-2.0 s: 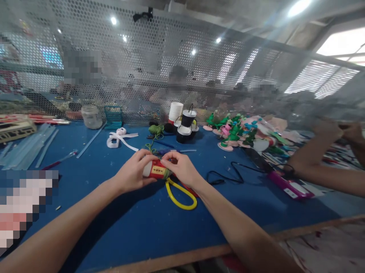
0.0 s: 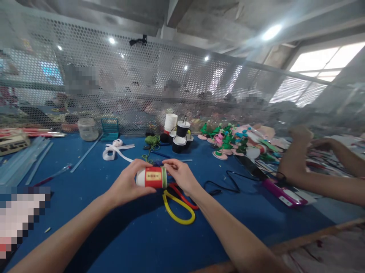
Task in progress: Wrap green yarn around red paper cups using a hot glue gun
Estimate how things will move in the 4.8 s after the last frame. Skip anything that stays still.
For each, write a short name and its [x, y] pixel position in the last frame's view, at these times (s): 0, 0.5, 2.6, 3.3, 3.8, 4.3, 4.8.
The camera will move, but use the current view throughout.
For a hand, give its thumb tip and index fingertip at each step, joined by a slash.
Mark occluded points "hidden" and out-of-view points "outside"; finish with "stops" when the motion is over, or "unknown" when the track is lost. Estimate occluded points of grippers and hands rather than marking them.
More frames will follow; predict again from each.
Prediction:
red and white paper cup: [152, 178] [147, 173] [153, 176] [152, 175] [150, 179] [153, 166] [142, 175]
green yarn strand: [160, 165] [151, 162] [147, 162] stops
smartphone with white cable: [15, 218] [15, 218] hidden [96, 145] [100, 147] stops
left hand: [155, 188]/[152, 168] [151, 181]/[145, 167] unknown
right hand: [164, 164]/[163, 165] [155, 174]/[159, 173] [157, 172]/[160, 163] [157, 171]/[160, 161] [154, 174]/[157, 164] [156, 166]/[164, 152] [155, 170]/[155, 166]

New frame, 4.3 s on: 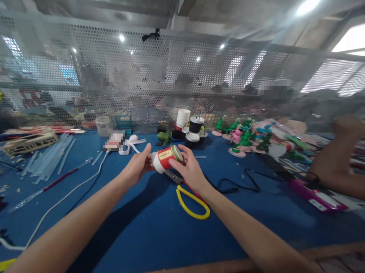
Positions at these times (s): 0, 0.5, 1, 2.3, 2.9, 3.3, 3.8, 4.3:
red and white paper cup: [167, 159] [156, 168] [158, 171] [156, 181] [154, 177] stops
blue hot glue gun: [187, 160] [187, 160] [187, 160] [185, 161] [189, 160] [185, 172] [184, 175] [183, 178]
left hand: [152, 143]/[158, 159] [159, 161]/[160, 167] [164, 170]/[160, 162] [161, 173]/[160, 174] [158, 188]/[156, 171] [157, 185]/[154, 171] stops
right hand: [170, 160]/[177, 146] [169, 163]/[168, 160] [166, 177]/[164, 164] [187, 167]/[186, 165] [184, 172]/[183, 172] [182, 179]/[193, 191] [182, 182]/[186, 190] [183, 185]/[187, 193]

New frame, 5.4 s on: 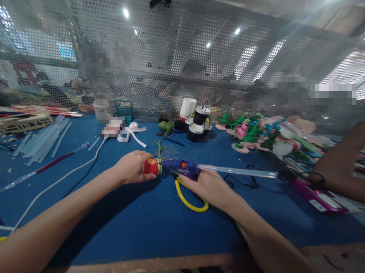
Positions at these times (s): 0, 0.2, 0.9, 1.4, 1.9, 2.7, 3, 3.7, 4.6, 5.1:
blue hot glue gun: [182, 167] [182, 166] [179, 163] [180, 166] [181, 168] [181, 169] [181, 172] [180, 172] [176, 161] [178, 164]
right hand: [183, 173]/[178, 172] [182, 172]/[179, 171] [178, 170]/[179, 172] [181, 173]/[178, 172] [183, 173]/[180, 174] [184, 175]/[179, 179] [186, 179]/[182, 184] [187, 179]/[182, 182] [177, 168]/[187, 182] [180, 171]/[181, 180]

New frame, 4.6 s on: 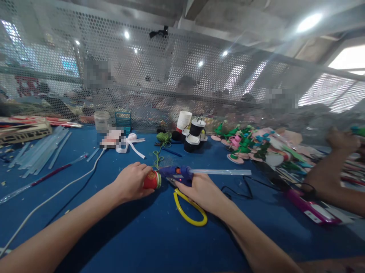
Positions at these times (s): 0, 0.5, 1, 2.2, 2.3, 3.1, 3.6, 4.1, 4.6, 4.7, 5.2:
red and white paper cup: [151, 180] [150, 180] [150, 179] [152, 177] [153, 177] [159, 188] [160, 191] stops
green yarn strand: [158, 159] [158, 159] [158, 159] [158, 159] [158, 159] [164, 164] [169, 166] [168, 169] [165, 170] stops
blue hot glue gun: [177, 174] [179, 177] [180, 184] [179, 160] [194, 168] stops
left hand: [151, 189]/[151, 174] [152, 188]/[151, 173] [152, 187]/[151, 172] [154, 186]/[155, 167] [155, 187]/[157, 168] [159, 198]/[166, 173] [162, 203]/[163, 182] [164, 207]/[168, 183] [164, 203]/[168, 181] stops
right hand: [177, 180]/[187, 194] [179, 183]/[181, 193] [183, 190]/[188, 203] [178, 154]/[182, 164] [172, 152]/[171, 165] [164, 166]/[166, 171] [170, 160]/[172, 168] [168, 163]/[171, 172] [166, 166]/[170, 176] [165, 167]/[170, 177] [162, 169]/[171, 178]

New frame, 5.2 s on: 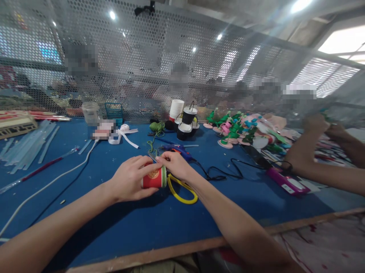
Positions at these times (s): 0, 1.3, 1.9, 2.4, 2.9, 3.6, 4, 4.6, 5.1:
red and white paper cup: [154, 178] [148, 169] [144, 170] [140, 175] [137, 180] [143, 171] [142, 174] [142, 175] [141, 171]
green yarn strand: [156, 159] [155, 156] [152, 154] [150, 153] [149, 154] [152, 157] [148, 148] stops
blue hot glue gun: [180, 152] [180, 152] [180, 152] [180, 152] [180, 152] [180, 152] [174, 148] [171, 149] [172, 159]
left hand: [156, 186]/[161, 166] [149, 177]/[154, 158] [147, 179]/[153, 158] [147, 187]/[152, 157] [149, 181]/[152, 159] [145, 186]/[146, 163] [141, 187]/[146, 163] [140, 186]/[143, 165] [141, 181]/[142, 163]
right hand: [153, 157]/[162, 165] [152, 160]/[158, 164] [152, 167]/[157, 170] [150, 175]/[155, 176] [149, 178]/[155, 179] [159, 158]/[159, 163] [179, 155]/[180, 156] [170, 160]/[170, 159] [171, 168]/[179, 176]

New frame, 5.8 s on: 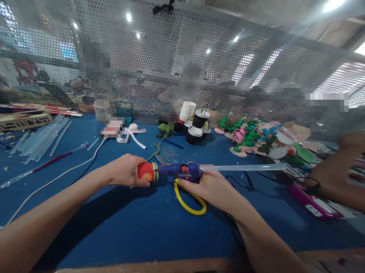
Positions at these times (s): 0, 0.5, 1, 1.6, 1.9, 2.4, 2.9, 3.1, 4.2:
left hand: [149, 183]/[145, 171] [149, 184]/[145, 171] [146, 182]/[147, 165] [145, 181]/[150, 163] [145, 180]/[151, 161] [145, 178]/[151, 160] [145, 178]/[152, 161] [145, 179]/[153, 162] [146, 181]/[150, 163]
right hand: [181, 178]/[189, 185] [184, 177]/[190, 185] [183, 175]/[190, 183] [185, 174]/[190, 181] [185, 174]/[192, 182] [185, 172]/[188, 179] [182, 170]/[188, 179] [182, 170]/[185, 178] [183, 178]/[191, 186]

